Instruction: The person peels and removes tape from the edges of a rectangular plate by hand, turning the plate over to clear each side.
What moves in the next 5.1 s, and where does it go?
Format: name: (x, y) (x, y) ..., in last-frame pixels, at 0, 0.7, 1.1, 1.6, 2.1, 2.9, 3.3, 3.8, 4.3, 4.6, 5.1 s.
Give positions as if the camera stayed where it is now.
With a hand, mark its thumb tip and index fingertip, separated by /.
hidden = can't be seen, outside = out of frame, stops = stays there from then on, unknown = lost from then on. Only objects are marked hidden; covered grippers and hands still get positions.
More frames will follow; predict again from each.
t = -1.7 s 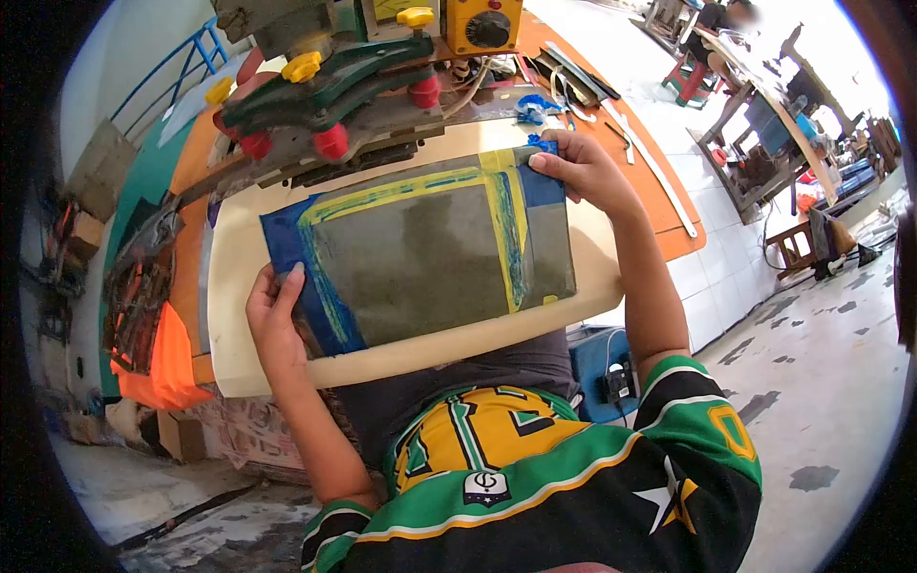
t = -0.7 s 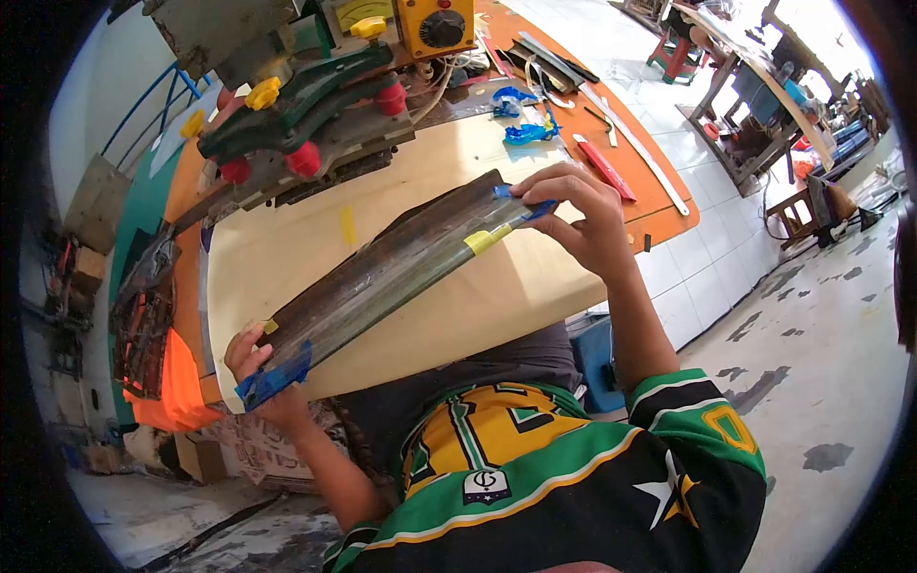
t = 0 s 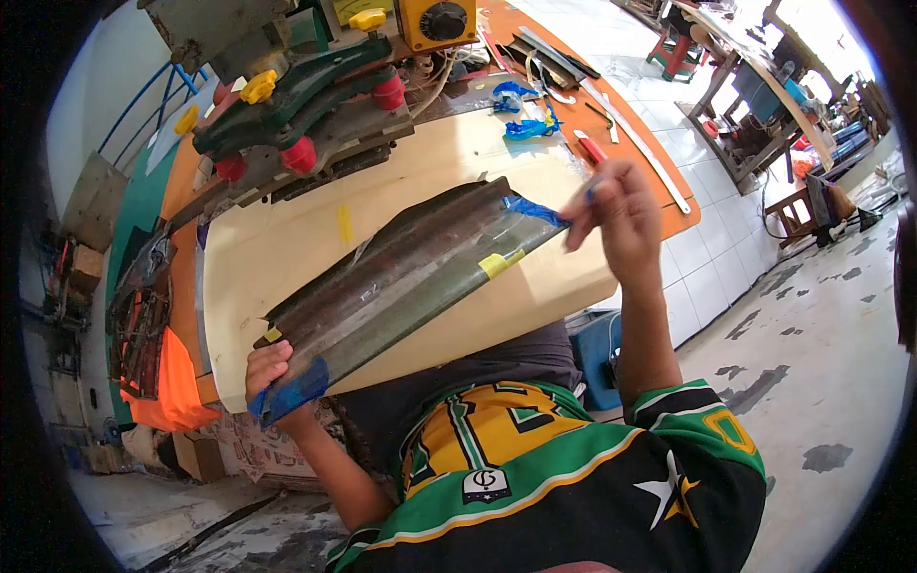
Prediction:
rectangular metal plate with yellow tape: (408, 281) (411, 290) (411, 289) (385, 241) (365, 203) (361, 210) stops
strip of blue tape: (536, 212) (550, 243) (554, 226) (549, 162) (508, 117) (495, 112) (500, 115) (503, 119) (502, 132) (499, 134) (487, 151)
strip of blue tape: (289, 394) (316, 408) (303, 401) (240, 349) (209, 282) stops
left hand: (291, 361)/(278, 370) (303, 380)/(292, 374) (295, 371)/(286, 369) (251, 333)/(248, 329) (231, 281)/(214, 268) (228, 277)/(215, 265) (229, 282)/(211, 268) (226, 269)/(216, 256) (227, 280)/(207, 264) (229, 278)/(209, 264) unknown
right hand: (604, 178)/(592, 179) (521, 223)/(521, 222) (545, 188)/(546, 196) (575, 149)/(561, 156) (536, 110)/(510, 94) (521, 100)/(503, 94) (530, 107)/(520, 102) (503, 101)/(499, 90) (514, 108)/(513, 117) (510, 128)/(518, 130) (496, 167)/(496, 160)

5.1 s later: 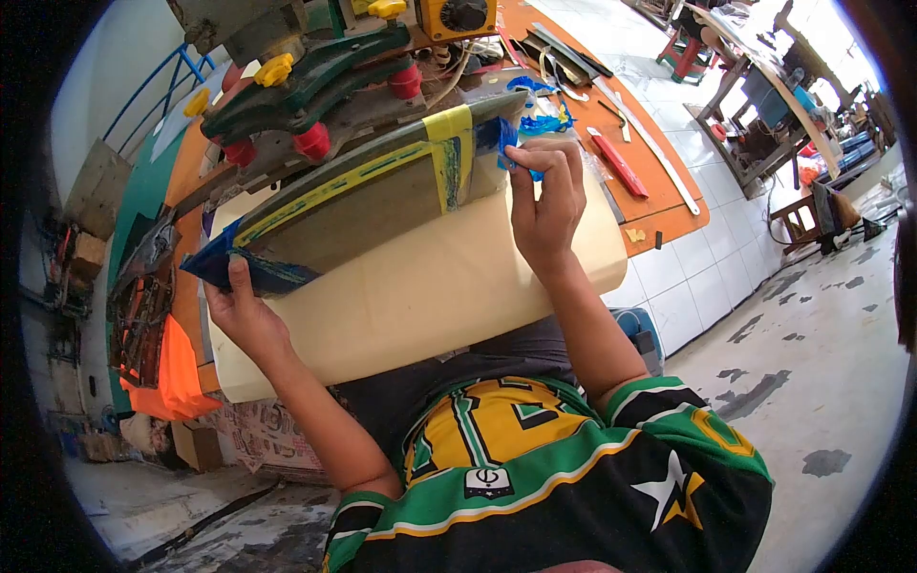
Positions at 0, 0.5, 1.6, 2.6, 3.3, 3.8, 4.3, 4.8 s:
strip of blue tape: (506, 143) (497, 165) (485, 233) (526, 165) (528, 148) (535, 147) (520, 146) (532, 141)
strip of blue tape: (213, 263) (213, 261) (212, 246) stops
right hand: (514, 160)/(515, 153) (507, 196)/(505, 186) (491, 245)/(508, 245) (519, 136)/(529, 122) (512, 128)/(521, 124) (515, 122)/(528, 114) (506, 128)/(515, 123) (512, 122)/(526, 120)

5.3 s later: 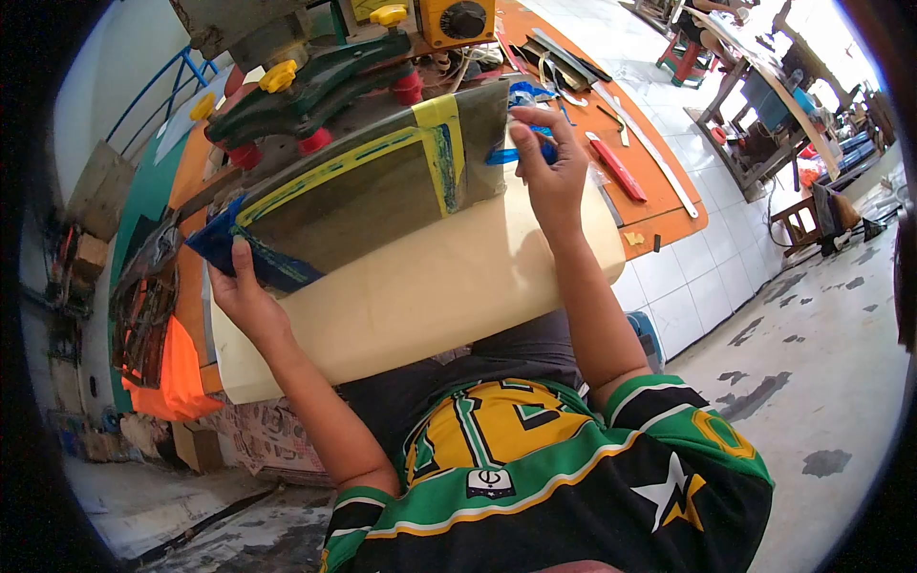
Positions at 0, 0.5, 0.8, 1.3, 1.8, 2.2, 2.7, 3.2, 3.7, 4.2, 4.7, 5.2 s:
rectangular metal plate with yellow tape: (365, 191) (370, 197) (374, 198) (419, 274) (420, 293) (417, 290) (418, 285) (418, 283) (421, 280) (423, 277) (415, 271) (414, 269)
strip of blue tape: (519, 152) (512, 151) (541, 143) (558, 158) (560, 191) (577, 204) hidden hidden hidden hidden hidden hidden
strip of blue tape: (215, 238) (215, 249) (219, 266) (279, 369) (312, 389) (323, 379) (327, 376) (325, 373) (328, 371) (330, 367) (324, 356) (321, 353)
left hand: (237, 239)/(224, 227) (238, 249)/(223, 235) (240, 265)/(227, 253) (283, 334)/(271, 340) (295, 358)/(294, 354) (306, 352)/(306, 341) (316, 355)/(309, 335) (313, 352)/(308, 333) (311, 351)/(310, 333) (312, 350)/(310, 329) (307, 337)/(311, 310) (316, 351)/(303, 303)
right hand: (514, 128)/(516, 124) (522, 118)/(517, 125) (553, 116)/(547, 120) (568, 133)/(562, 123) (561, 124)/(553, 114) (562, 127)/(558, 152) (538, 176)/(539, 189) (528, 195)/(534, 197) (532, 189)/(541, 192) stops

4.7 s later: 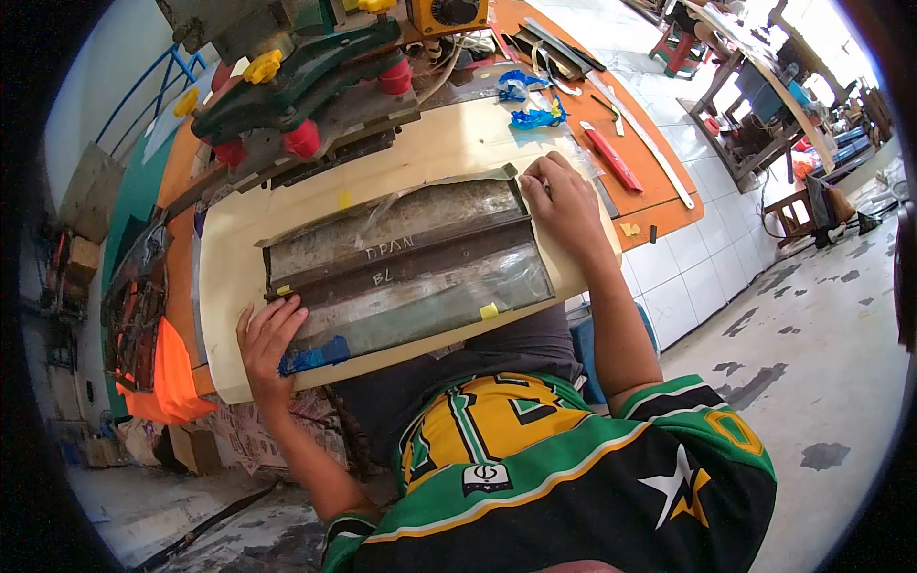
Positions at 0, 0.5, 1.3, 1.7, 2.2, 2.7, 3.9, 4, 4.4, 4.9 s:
rectangular metal plate with yellow tape: (407, 265) (406, 263) (412, 266) (422, 269) (382, 217) (377, 191) (369, 188) stops
strip of blue tape: hidden hidden hidden hidden (554, 182) hidden hidden hidden (589, 174) (590, 175)
strip of blue tape: (315, 355) (313, 352) (316, 356) (291, 363) (213, 289) (210, 248) stops
left hand: (298, 336)/(301, 308) (307, 351)/(293, 301) (292, 336)/(292, 310) (276, 341)/(278, 322) (229, 297)/(221, 282) (225, 262)/(217, 239) stops
right hand: (528, 179)/(536, 184) (529, 179)/(537, 184) (521, 175)/(530, 183) (527, 173)/(535, 180) (528, 176)/(536, 185) (524, 173)/(538, 181) (530, 191)/(527, 187) (534, 190)/(534, 185) (571, 158)/(573, 163) (570, 162)/(576, 161)

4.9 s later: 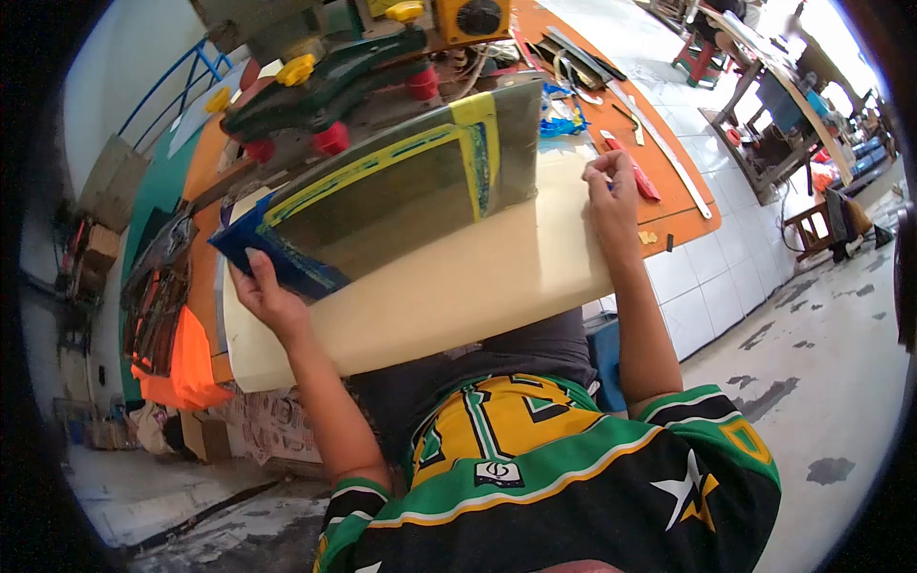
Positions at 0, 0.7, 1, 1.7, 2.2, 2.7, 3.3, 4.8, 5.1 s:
rectangular metal plate with yellow tape: (394, 193) (389, 211) (423, 246) (434, 256) (393, 213) (386, 226) (435, 274) (453, 234) (455, 230)
strip of blue tape: (609, 183) (614, 193) (616, 198) (587, 122) stops
strip of blue tape: (241, 233) (251, 265) (275, 334) (288, 347) (251, 263) (257, 277) (380, 363) (421, 325) (422, 329)
left hand: (254, 249)/(239, 227) (249, 281)/(240, 254) (276, 323)/(283, 320) (289, 331)/(290, 331) (248, 274)/(248, 255) (251, 288)/(249, 267) (360, 354)/(357, 338) (423, 310)/(410, 304) (424, 316)/(409, 314)
right hand: (589, 170)/(596, 169) (588, 158)/(576, 161) (628, 152)/(602, 151) (566, 69)/(563, 65) (575, 60)/(566, 51) (590, 114)/(536, 117) (611, 182)/(583, 192) (577, 196)/(569, 165) (576, 195)/(569, 164)

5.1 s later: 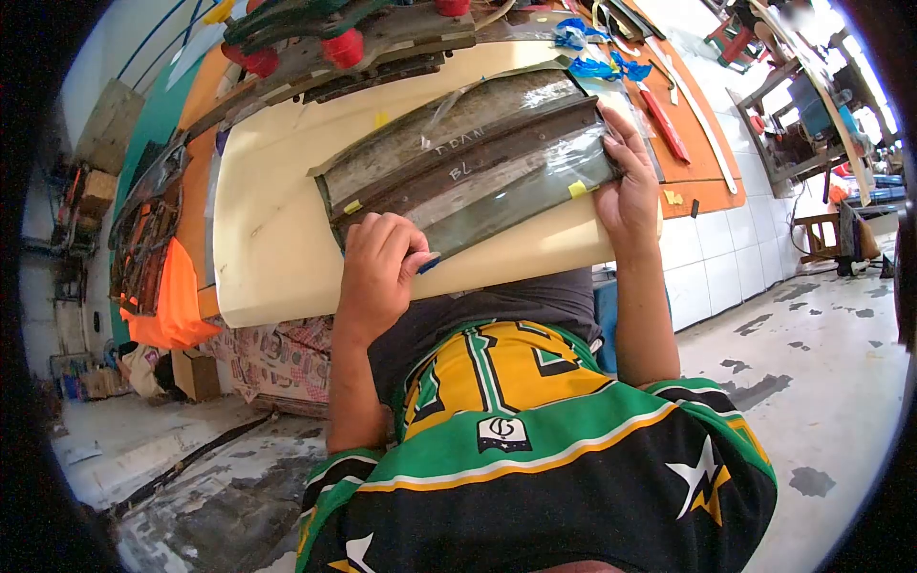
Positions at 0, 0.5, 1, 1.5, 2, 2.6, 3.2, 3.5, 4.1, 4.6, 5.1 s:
rectangular metal plate with yellow tape: (473, 159) (472, 157) (471, 161) (466, 167) (466, 171) (448, 135) (442, 135) (442, 138) (446, 145) stops
strip of blue tape: (428, 264) (420, 266) (424, 266) (405, 271) (370, 278) (259, 172) (252, 180) (226, 192) (258, 201) (254, 213) (271, 193)
left hand: (431, 249)/(415, 245) (419, 259)/(407, 259) (431, 268)/(418, 249) (399, 267)/(389, 270) (348, 273)/(341, 271) (210, 125)/(227, 133) (155, 199)/(168, 201) (117, 250)/(118, 191) (225, 173)/(239, 162) (189, 219)/(222, 213) (190, 265)/(219, 263)
right hand: (610, 139)/(605, 106) (610, 139)/(604, 106) (611, 137)/(604, 105) (612, 140)/(608, 108) (635, 141)/(625, 97) (661, 38)/(627, 42) (650, 27)/(628, 46) (656, 30)/(631, 50) (662, 38)/(639, 63) (660, 35)/(636, 59) (650, 30)/(627, 56)

